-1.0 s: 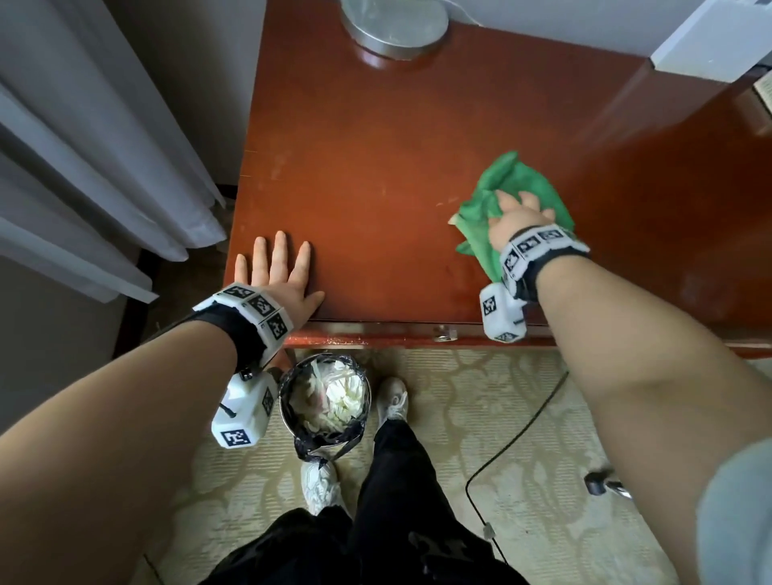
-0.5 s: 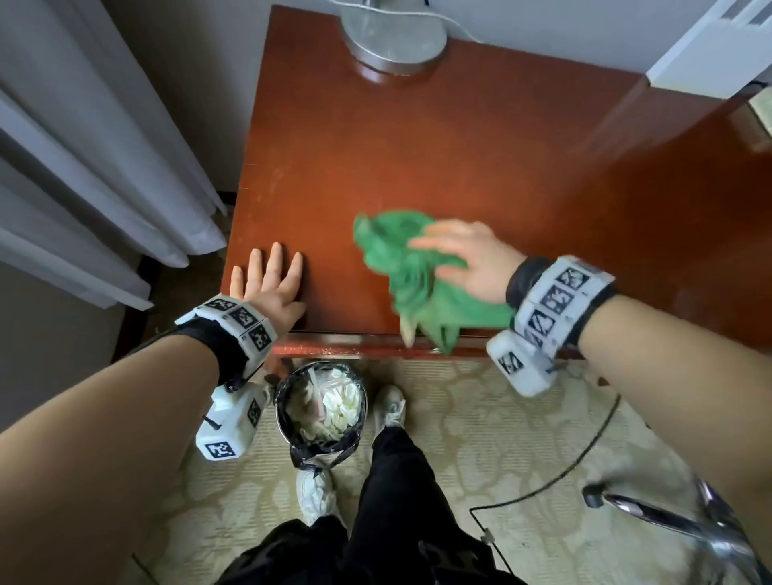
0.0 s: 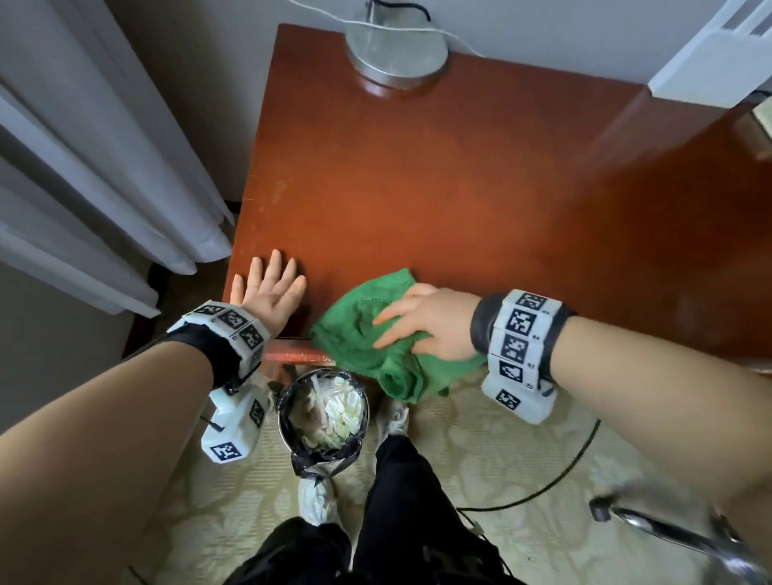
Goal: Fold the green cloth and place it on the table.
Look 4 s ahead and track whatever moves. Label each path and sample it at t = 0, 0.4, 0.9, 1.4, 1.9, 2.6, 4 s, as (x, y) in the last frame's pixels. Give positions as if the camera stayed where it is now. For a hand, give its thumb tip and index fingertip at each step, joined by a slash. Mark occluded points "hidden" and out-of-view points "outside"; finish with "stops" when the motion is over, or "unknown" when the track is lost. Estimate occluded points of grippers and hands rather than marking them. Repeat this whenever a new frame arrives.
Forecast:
green cloth: (384, 333) (422, 231) (755, 202) outside outside outside outside
left hand: (300, 282)/(297, 258) (416, 252)/(409, 230) (755, 154)/outside outside outside outside outside
right hand: (408, 341)/(368, 340) (456, 284)/(450, 216) outside/(754, 187) outside outside outside outside

